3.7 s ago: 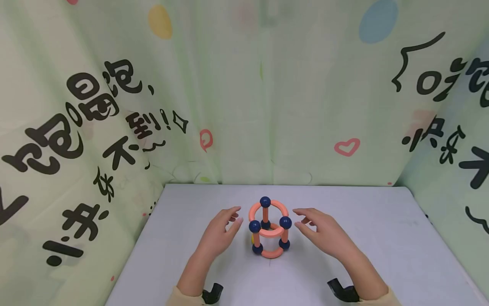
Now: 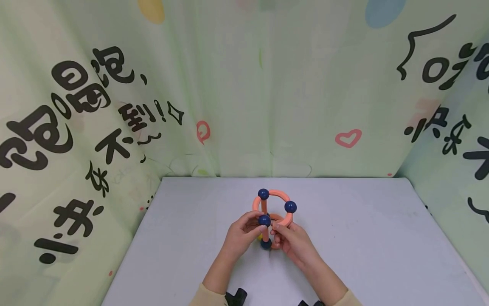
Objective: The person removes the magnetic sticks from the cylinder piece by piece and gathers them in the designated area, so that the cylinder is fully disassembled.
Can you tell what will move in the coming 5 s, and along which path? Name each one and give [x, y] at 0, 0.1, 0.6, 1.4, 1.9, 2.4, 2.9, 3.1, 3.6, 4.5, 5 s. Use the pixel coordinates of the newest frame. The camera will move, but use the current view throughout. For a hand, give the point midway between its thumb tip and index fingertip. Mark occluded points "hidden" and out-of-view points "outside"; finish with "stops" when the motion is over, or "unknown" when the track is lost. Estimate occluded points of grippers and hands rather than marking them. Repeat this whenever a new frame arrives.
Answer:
dark blue magnetic ball: [264, 220] [264, 220] [264, 221] [264, 221] [264, 221] [263, 220] [263, 220] [263, 220] [265, 222] [275, 224] [279, 223]
straight pink magnetic stick: [265, 234] [265, 234] [265, 234] [265, 234] [264, 234] [264, 234] hidden hidden hidden [276, 237] [280, 236]
left hand: [271, 218] [271, 218] [270, 218] [270, 218] [268, 215] [261, 206] [264, 188] [268, 188] [268, 192] [261, 200] [260, 204]
right hand: [277, 221] [278, 222] [281, 223] [288, 223] [299, 218] [268, 219] [266, 220] [266, 220] [267, 221] [277, 221] [282, 220]

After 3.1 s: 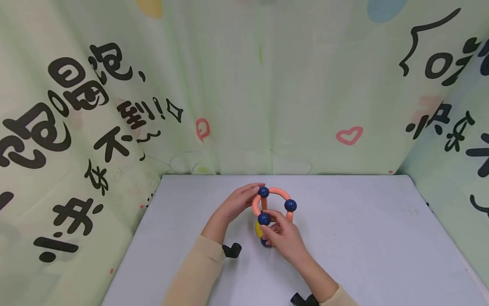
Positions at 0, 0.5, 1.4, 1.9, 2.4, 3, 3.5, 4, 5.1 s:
dark blue magnetic ball: [264, 218] [265, 220] [276, 222] [279, 221] stops
curved pink magnetic stick: [255, 204] [255, 204] [255, 204] [255, 204] [255, 204] [255, 204] [262, 220] stops
left hand: [269, 186] [268, 190] [261, 198] [260, 202] [259, 201] [250, 203] [271, 216] [249, 210] [276, 221]
right hand: [267, 218] [268, 219] [277, 219] [282, 218] stops

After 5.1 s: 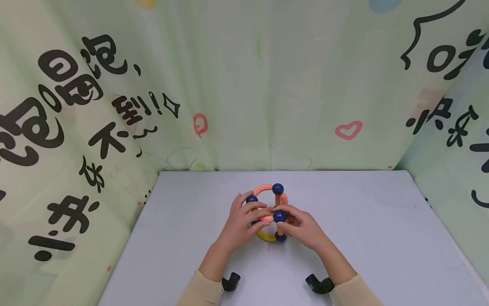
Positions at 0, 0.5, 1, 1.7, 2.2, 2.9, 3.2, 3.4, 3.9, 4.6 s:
dark blue magnetic ball: [279, 216] [279, 216] [283, 215] [282, 215] [280, 214] [280, 214] [281, 213] [282, 213] [294, 205] [300, 203]
left hand: [275, 218] [275, 218] [274, 220] [273, 220] [270, 215] [262, 202] stops
right hand: [281, 215] [280, 216] [284, 215] [283, 214] [282, 214] [283, 212] [284, 211] [284, 211] [296, 203] [304, 201]

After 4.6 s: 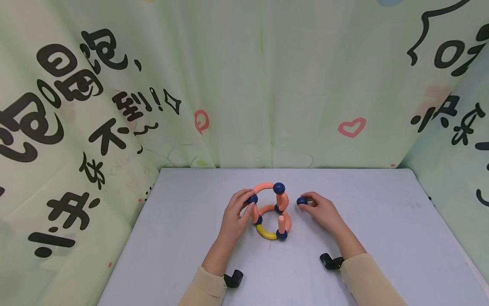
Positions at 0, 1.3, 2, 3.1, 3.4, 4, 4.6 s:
right hand: [306, 199] [307, 199] [306, 199] [283, 224] stops

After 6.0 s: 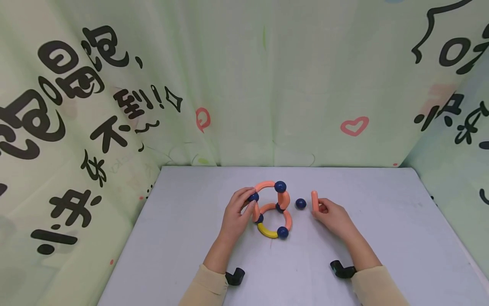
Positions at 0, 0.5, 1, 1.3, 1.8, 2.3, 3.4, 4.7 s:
curved pink magnetic stick: [256, 212] [256, 212] [256, 212] [256, 212] [257, 212] [256, 212] [275, 227] [275, 227]
left hand: [262, 195] [262, 194] [262, 194] [261, 194] [261, 194] [262, 194] [267, 209] [272, 186]
right hand: [318, 205] [319, 207] [318, 203] [302, 210] [296, 198] [288, 186] [283, 187] [281, 191]

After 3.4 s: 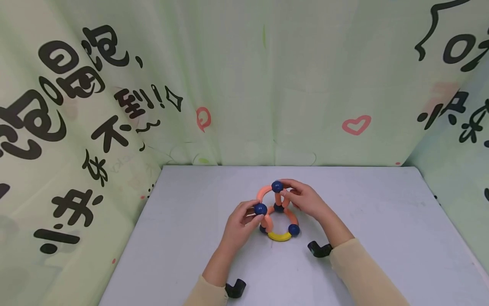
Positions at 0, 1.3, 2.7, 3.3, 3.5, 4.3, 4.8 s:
curved pink magnetic stick: [269, 223] [269, 223] [269, 223] [269, 223] [269, 223] [277, 227] [278, 227]
left hand: [268, 208] [273, 185] stops
right hand: [284, 187] [282, 190] [295, 219] [294, 217] [296, 215] [274, 220] [276, 220]

